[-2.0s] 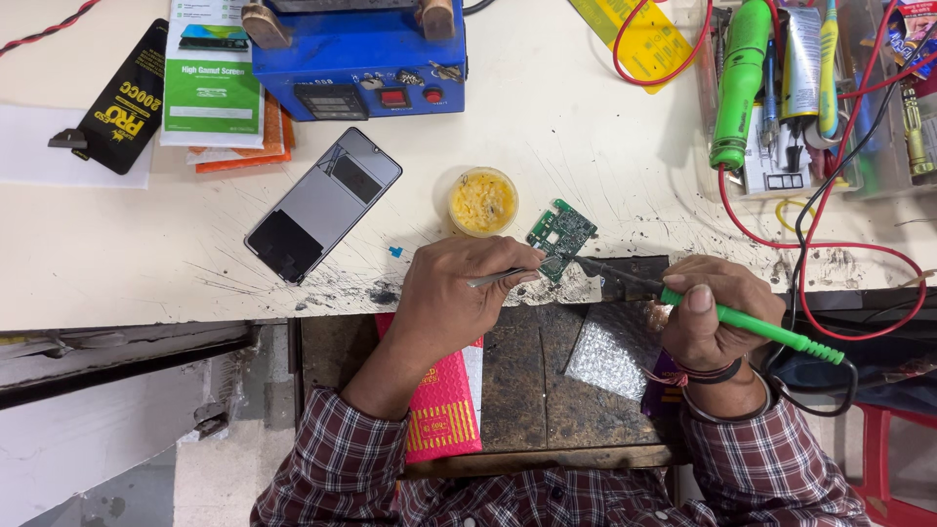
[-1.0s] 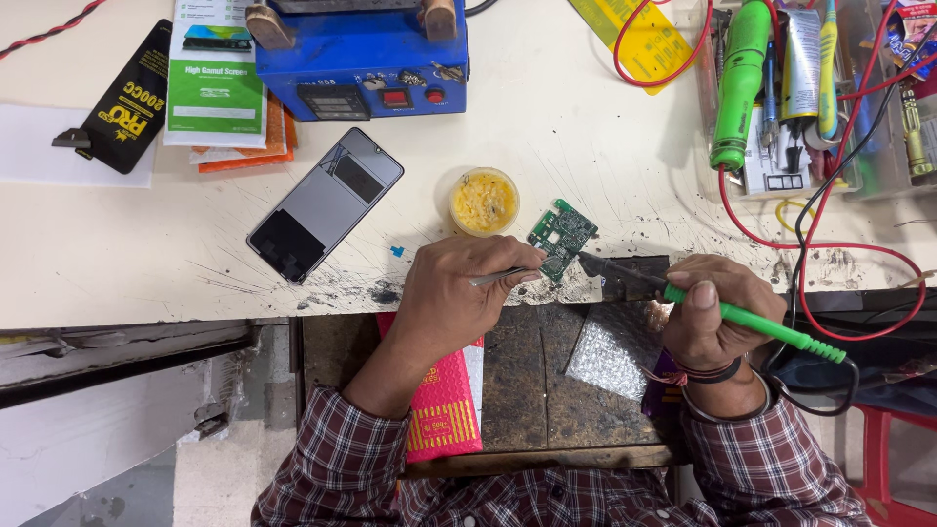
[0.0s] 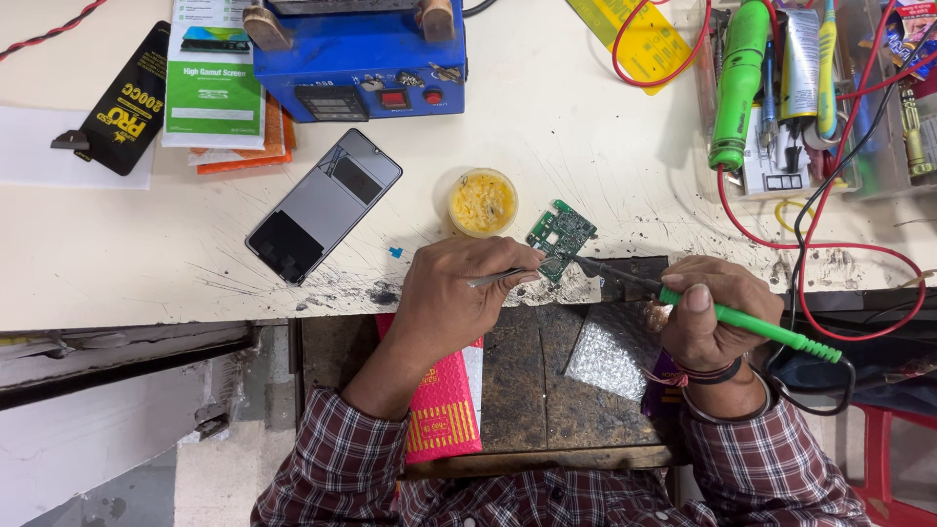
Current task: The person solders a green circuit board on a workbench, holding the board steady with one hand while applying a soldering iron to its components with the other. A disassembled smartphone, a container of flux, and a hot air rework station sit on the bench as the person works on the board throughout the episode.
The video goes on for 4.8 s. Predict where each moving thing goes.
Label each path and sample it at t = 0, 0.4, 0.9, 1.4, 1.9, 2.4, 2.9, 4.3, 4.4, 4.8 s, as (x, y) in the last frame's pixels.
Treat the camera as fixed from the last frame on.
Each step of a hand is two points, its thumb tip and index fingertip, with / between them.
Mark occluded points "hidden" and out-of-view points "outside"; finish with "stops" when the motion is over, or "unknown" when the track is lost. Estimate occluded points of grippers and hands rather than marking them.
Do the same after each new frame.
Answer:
green-handled soldering iron: (709, 310) (710, 307) (708, 310) (709, 309) (709, 307) (707, 310) (697, 297) (679, 268) (677, 268) (672, 261)
metal tweezers: (504, 275) (503, 275) (502, 276) (503, 275) (502, 274) (502, 275) (502, 267) (509, 241) stops
green circuit board: (559, 239) (560, 239) (559, 239) (560, 238) (559, 238) (559, 239) (559, 236) (556, 223) stops
left hand: (527, 272)/(532, 259) (521, 272)/(533, 258) (524, 273)/(532, 259) (524, 274)/(531, 260) (524, 272)/(531, 258) (523, 271)/(533, 257) (533, 267)/(529, 256) (526, 245)/(523, 237) stops
right hand: (698, 284)/(686, 281) (704, 279)/(686, 278) (697, 285)/(683, 282) (702, 284)/(685, 279) (704, 281)/(685, 279) (697, 284)/(682, 281) (692, 270)/(675, 273) (670, 243)/(652, 247) stops

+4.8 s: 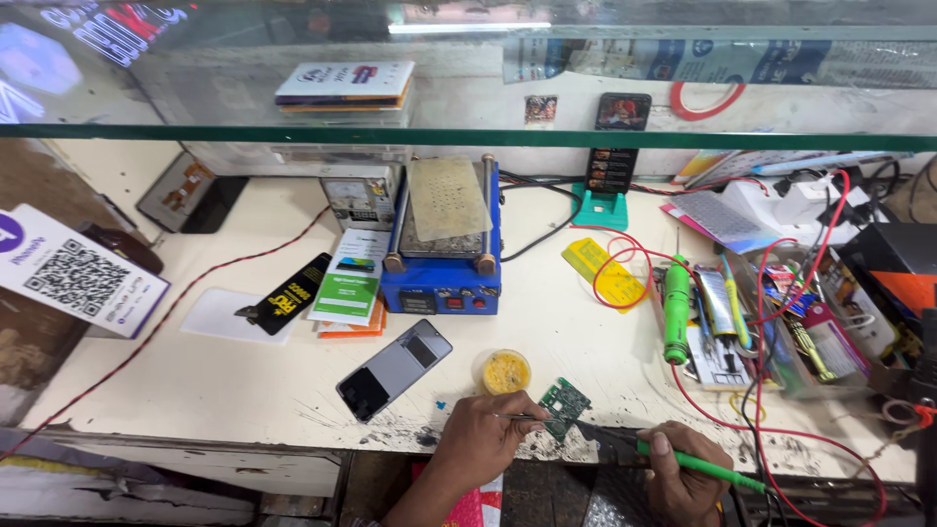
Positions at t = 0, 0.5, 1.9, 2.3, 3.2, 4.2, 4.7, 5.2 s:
green-handled soldering iron: (671, 455) (670, 448) (676, 453) (680, 472) (688, 491) (690, 472) (684, 478) (692, 465)
metal tweezers: (523, 419) (520, 411) (531, 416) (529, 429) (523, 445) (526, 434) (519, 434) (528, 424)
left hand: (540, 426)/(536, 418) (539, 418)/(534, 410) (542, 421)/(535, 415) (545, 434)/(540, 427) (545, 451)/(541, 441) (550, 437)/(543, 431) (541, 435)/(540, 428) (549, 431)/(546, 424)
right hand: (660, 434)/(648, 436) (659, 423)/(649, 428) (664, 430)/(652, 433) (668, 441)/(660, 446) (674, 465)/(665, 465) (679, 447)/(666, 450) (671, 450)/(659, 455) (681, 440)/(668, 444)

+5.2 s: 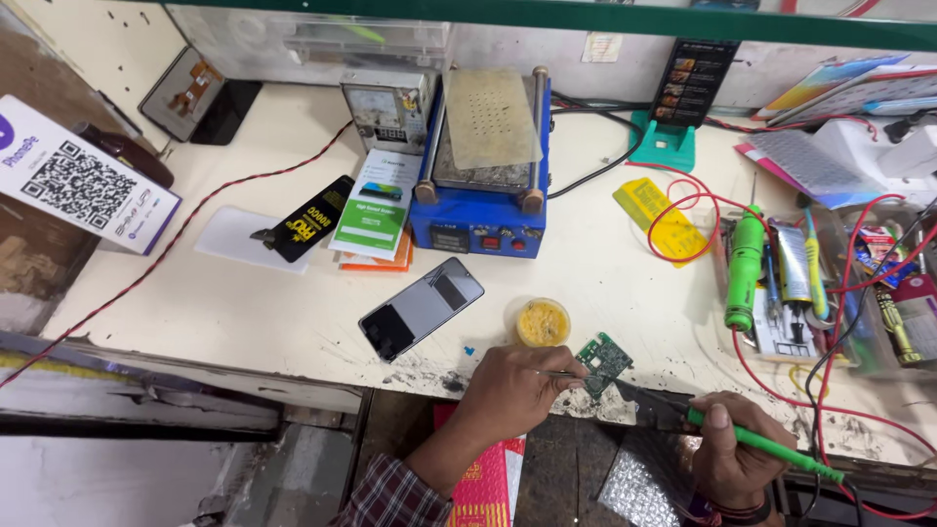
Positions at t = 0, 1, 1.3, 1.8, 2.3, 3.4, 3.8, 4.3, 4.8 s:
green-handled soldering iron: (728, 429) (726, 418) (724, 421) (729, 421) (731, 431) (734, 444) (748, 457) stops
metal tweezers: (556, 373) (561, 365) (560, 365) (562, 363) (561, 369) (553, 386) (553, 393) (555, 387) (549, 378)
left hand: (578, 383)/(577, 375) (582, 373)/(574, 365) (575, 372)/(574, 366) (582, 375)/(575, 366) (578, 378)/(577, 369) (577, 391)/(574, 383) (567, 398)/(576, 383) (578, 394)/(575, 384) (575, 386)/(564, 379)
right hand: (720, 404)/(703, 405) (719, 391)/(703, 394) (717, 396)/(701, 398) (724, 398)/(707, 401) (723, 403)/(707, 406) (726, 421)/(707, 418) (740, 430)/(729, 429) (744, 432)/(729, 431) (746, 423)/(727, 424)

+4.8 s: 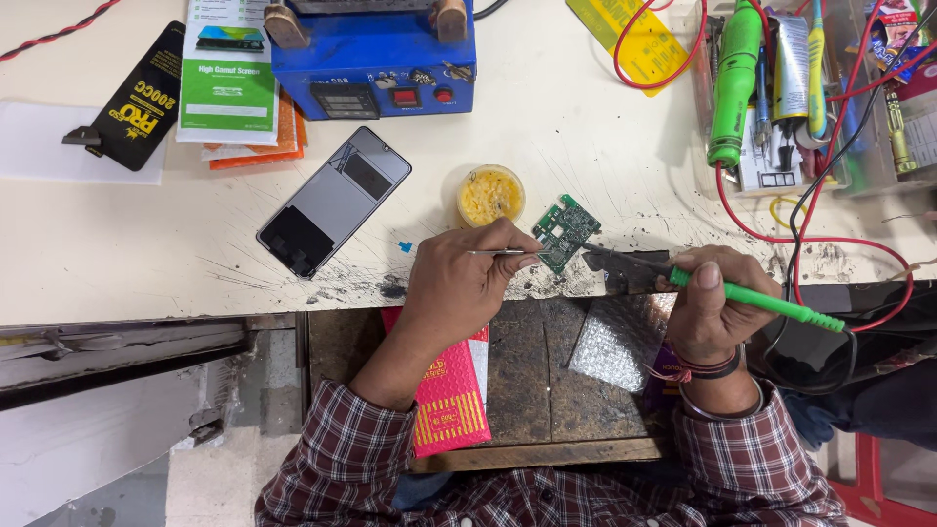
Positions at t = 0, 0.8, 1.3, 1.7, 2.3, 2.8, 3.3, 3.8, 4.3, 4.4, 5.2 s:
right hand: (713, 264)/(692, 266) (702, 271)/(690, 272) (702, 269)/(689, 271) (700, 270)/(687, 270) (702, 270)/(689, 267) (703, 271)/(690, 271) (701, 271)/(688, 269) (699, 269)/(686, 266) (693, 265)/(679, 261) (690, 267)/(677, 264) (686, 269)/(676, 265)

